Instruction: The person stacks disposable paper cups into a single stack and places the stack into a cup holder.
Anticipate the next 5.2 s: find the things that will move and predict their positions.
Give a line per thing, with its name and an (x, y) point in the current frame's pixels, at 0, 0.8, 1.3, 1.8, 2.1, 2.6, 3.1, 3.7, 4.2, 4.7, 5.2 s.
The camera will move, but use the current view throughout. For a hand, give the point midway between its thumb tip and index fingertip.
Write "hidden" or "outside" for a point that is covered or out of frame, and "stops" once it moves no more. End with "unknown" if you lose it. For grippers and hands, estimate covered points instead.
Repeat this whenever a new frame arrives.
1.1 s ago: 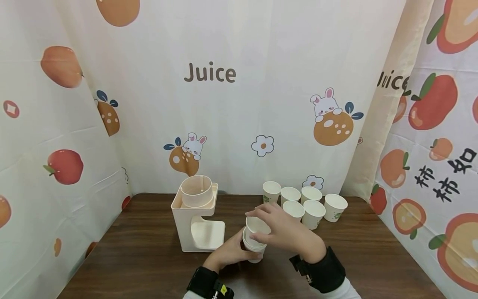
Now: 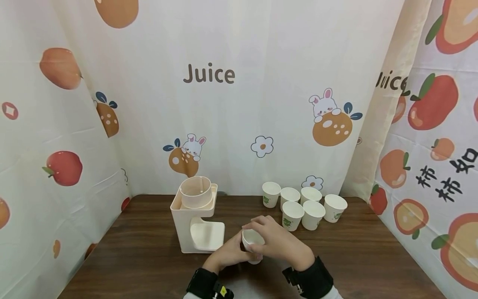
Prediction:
white paper cup: (292, 216) (292, 216) (292, 216) (292, 216) (292, 216) (289, 215) (290, 216) (290, 216) (289, 217) (286, 221) (283, 227)
right hand: (246, 239) (247, 241) (251, 234) (264, 224) (269, 222) (280, 213) (286, 209) (285, 210) (284, 211) (280, 215) (277, 222)

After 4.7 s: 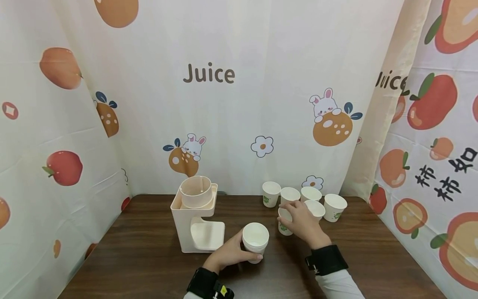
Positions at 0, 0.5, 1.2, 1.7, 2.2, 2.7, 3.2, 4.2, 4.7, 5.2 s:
white paper cup: (286, 221) (283, 226) (282, 228) (281, 227) (281, 222) (279, 216) (277, 217) (260, 224) (257, 229) (255, 233)
right hand: (280, 214) (277, 221) (276, 222) (275, 222) (276, 216) (275, 212) (273, 213) (251, 226) (248, 232) (246, 237)

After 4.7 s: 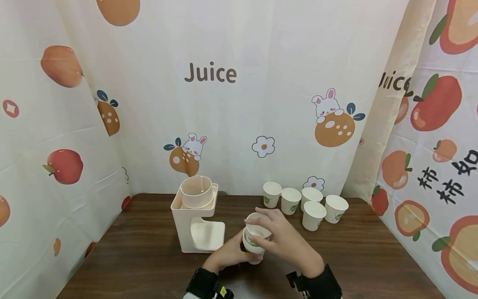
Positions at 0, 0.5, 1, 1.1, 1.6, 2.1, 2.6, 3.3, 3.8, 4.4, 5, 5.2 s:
right hand: (249, 233) (247, 237) (246, 241) (246, 241) (246, 242) (247, 241) (257, 237) (275, 225) (292, 217) (303, 213) (307, 207) (307, 207)

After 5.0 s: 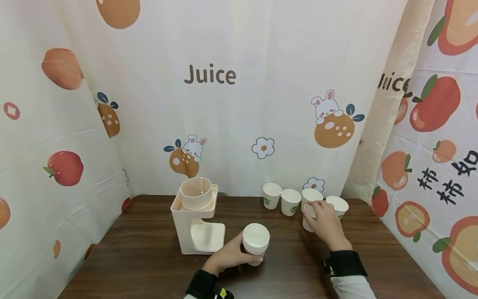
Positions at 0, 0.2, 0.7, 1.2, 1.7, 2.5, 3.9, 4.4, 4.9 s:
white paper cup: (309, 217) (310, 216) (309, 217) (309, 220) (306, 222) (292, 228) (280, 224) (280, 219) (272, 219)
right hand: (307, 208) (308, 208) (307, 209) (305, 211) (302, 215) (286, 221) (274, 218) (274, 216) (266, 221)

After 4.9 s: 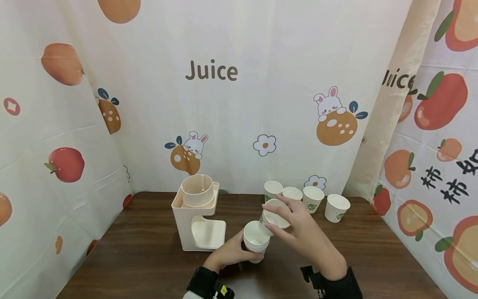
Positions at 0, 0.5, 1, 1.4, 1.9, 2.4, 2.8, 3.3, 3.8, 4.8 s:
white paper cup: (273, 218) (263, 223) (259, 226) (258, 229) (256, 232) (255, 234) (256, 236) (256, 236) (257, 233) hidden
right hand: (267, 219) (254, 226) (250, 229) (248, 232) (246, 234) (246, 238) (246, 238) (249, 236) (260, 235) (289, 219)

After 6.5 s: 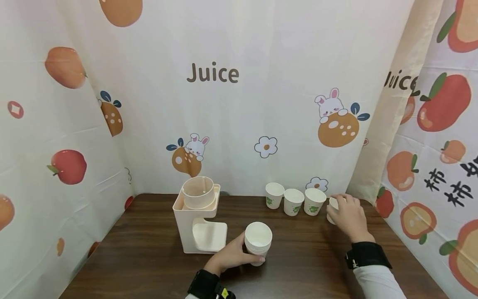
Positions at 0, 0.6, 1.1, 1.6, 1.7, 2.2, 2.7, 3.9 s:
white paper cup: (334, 210) (334, 211) (334, 213) (333, 215) (333, 216) (329, 217) (322, 218) (295, 225)
right hand: (333, 203) (331, 203) (331, 204) (331, 206) (330, 206) (326, 209) (318, 209) (289, 217)

